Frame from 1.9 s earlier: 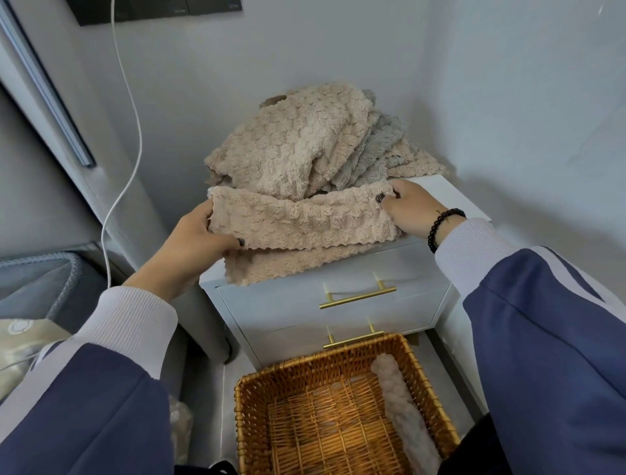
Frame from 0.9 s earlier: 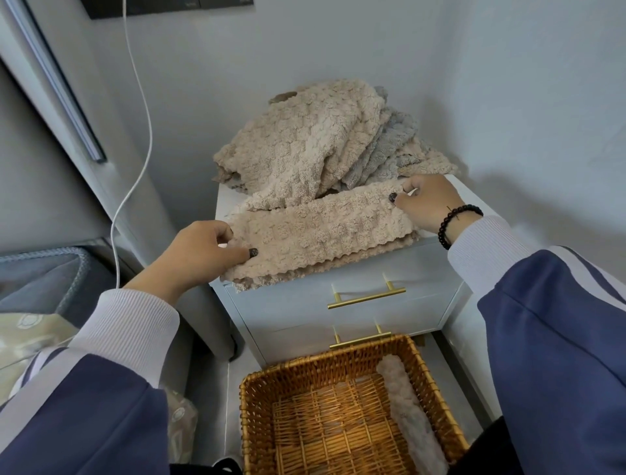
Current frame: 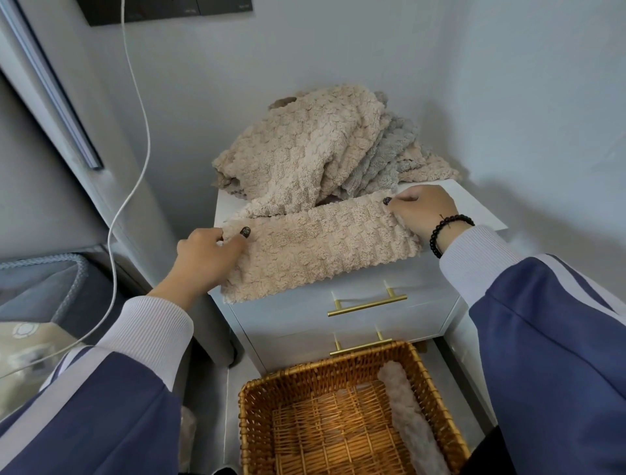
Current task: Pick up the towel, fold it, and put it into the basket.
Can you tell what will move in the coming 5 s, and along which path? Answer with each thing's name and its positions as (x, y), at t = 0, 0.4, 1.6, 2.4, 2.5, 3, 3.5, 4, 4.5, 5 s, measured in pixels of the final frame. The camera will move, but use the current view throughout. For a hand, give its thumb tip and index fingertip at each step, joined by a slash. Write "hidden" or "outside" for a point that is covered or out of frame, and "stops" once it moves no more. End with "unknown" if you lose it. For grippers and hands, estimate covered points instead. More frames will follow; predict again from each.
beige textured towel: (319, 244) (318, 244) (326, 225) (357, 293) (352, 289) (341, 297) (343, 269) (364, 286) (368, 320) (346, 362)
left hand: (246, 229)/(226, 256) (234, 223)/(228, 249) (208, 217)/(209, 205) (220, 314)/(210, 244) (219, 312)/(211, 241) (212, 300)/(225, 257) (205, 262)/(227, 243) (252, 281)/(244, 240) (293, 312)/(292, 291) (304, 295)/(314, 299)
right hand: (390, 202)/(397, 217) (381, 197)/(383, 194) (427, 212)/(432, 183) (509, 251)/(519, 189) (495, 261)/(509, 183) (481, 288)/(472, 257) (486, 238)/(498, 218) (501, 244)/(504, 230) (464, 248)/(471, 218) (369, 292)/(374, 250)

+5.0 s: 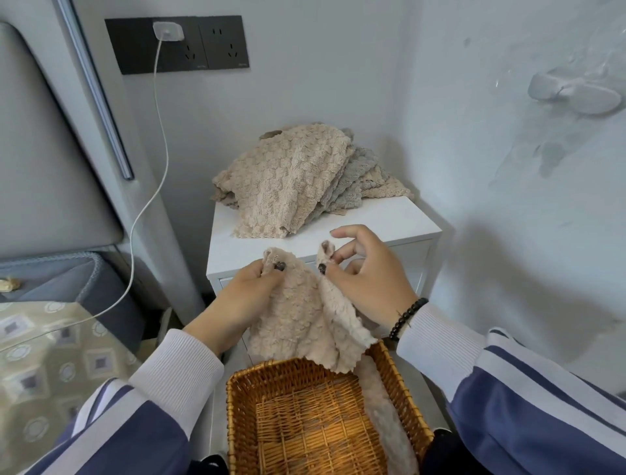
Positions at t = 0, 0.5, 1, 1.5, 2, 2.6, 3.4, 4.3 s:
beige textured towel: (311, 315) (302, 313) (292, 317) (264, 265) (261, 263) (289, 272) (331, 308) (337, 279)
left hand: (282, 269)/(290, 275) (280, 265)/(297, 277) (280, 260)/(297, 272) (234, 238)/(255, 235) (227, 236)/(247, 231) (252, 240)/(275, 240) (301, 289)/(313, 283) (318, 285)/(315, 265)
right hand: (326, 262)/(329, 234) (308, 271)/(311, 241) (311, 286)/(295, 251) (313, 300)/(303, 276) (319, 284)/(320, 281) (298, 290)/(302, 271) (334, 273)/(340, 256) (356, 276)/(350, 262)

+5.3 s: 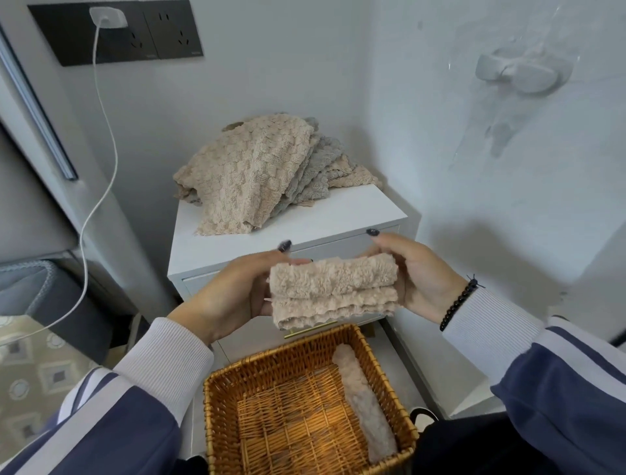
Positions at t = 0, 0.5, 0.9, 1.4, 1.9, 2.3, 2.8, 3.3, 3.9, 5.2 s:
beige textured towel: (334, 291) (350, 321) (348, 336) (333, 351) (326, 377) (321, 368) (331, 373) (342, 377) (344, 384) (335, 380)
left hand: (297, 254)/(311, 273) (338, 348)/(337, 306) (326, 349)/(339, 321) (317, 352)/(320, 334) (300, 382)/(308, 376) (317, 372)/(319, 369) (329, 365)/(329, 368) (336, 365)/(337, 373) (342, 370)/(336, 375) (307, 342)/(307, 345)
right hand: (362, 242)/(363, 261) (366, 315)/(373, 290) (361, 351)/(351, 319) (347, 372)/(346, 357) (331, 392)/(335, 391) (325, 390)/(325, 394) (329, 392)/(330, 380) (345, 396)/(351, 399) (347, 401)/(354, 401) (355, 356)/(356, 362)

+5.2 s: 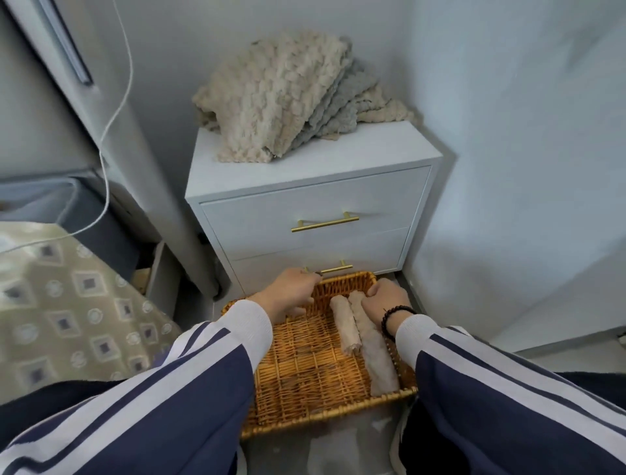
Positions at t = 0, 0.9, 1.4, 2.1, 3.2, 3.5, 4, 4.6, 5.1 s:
beige textured towel: (271, 94) (271, 94) (270, 84) (256, 95) (304, 204) (304, 180) (301, 181) (277, 178) (284, 169)
left hand: (319, 275)/(319, 278) (262, 160)/(267, 161) (221, 126)/(226, 129) (234, 140)/(252, 162) (286, 138)/(297, 139) (260, 130)/(267, 123) (247, 150)/(239, 148) (208, 132)/(203, 144) (203, 124)/(211, 123)
right hand: (366, 294)/(366, 299) (298, 171)/(297, 173) (265, 131)/(263, 128) (262, 114)/(260, 84) (329, 167)/(335, 161) (331, 137)/(354, 146) (359, 140)/(357, 129) (344, 118)/(346, 119) (328, 98)/(354, 98)

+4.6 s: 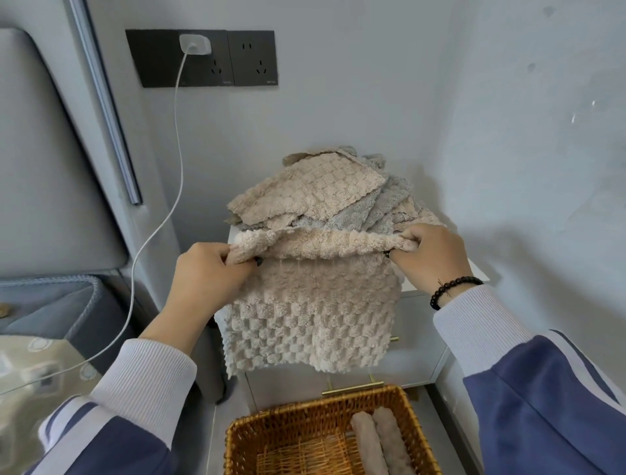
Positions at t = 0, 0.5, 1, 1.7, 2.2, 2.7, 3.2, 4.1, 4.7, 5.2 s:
beige textured towel: (313, 296) (316, 276) (310, 286) (310, 301) (308, 285) (308, 286) (310, 287) (309, 276) (309, 281) (312, 281)
left hand: (254, 259)/(247, 271) (248, 247)/(255, 245) (224, 225)/(250, 246) (244, 288)/(226, 285) (227, 269)/(245, 249) (237, 291)/(240, 262) (238, 297)/(240, 257) (242, 286)/(235, 266) (245, 289)/(219, 304) (240, 292)/(228, 301)
right hand: (392, 249)/(394, 250) (373, 226)/(395, 221) (374, 248)/(379, 242) (371, 277)/(377, 265) (371, 260)/(370, 247) (376, 273)/(367, 247) (379, 276)/(370, 249) (367, 258)/(380, 237) (373, 266)/(383, 255) (382, 263)/(386, 248)

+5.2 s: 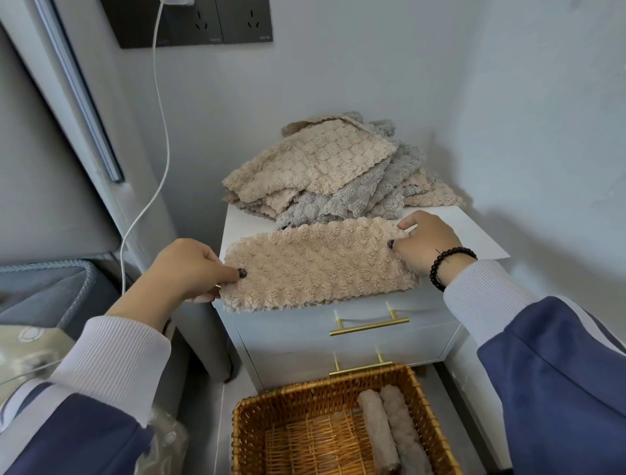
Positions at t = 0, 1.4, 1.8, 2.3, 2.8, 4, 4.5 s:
beige textured towel: (317, 263) (321, 279) (336, 299) (380, 330) (379, 361) (390, 347) (383, 320)
left hand: (239, 276)/(225, 286) (260, 271)/(242, 269) (262, 300)/(254, 274) (278, 329)/(283, 315) (267, 323)/(277, 314) (378, 328)/(374, 296) (340, 301)/(353, 279)
right hand: (394, 242)/(397, 225) (377, 263)/(395, 255) (413, 294)/(436, 263) (485, 321)/(504, 291) (467, 290)/(486, 288) (416, 327)/(396, 292) (401, 312)/(398, 307)

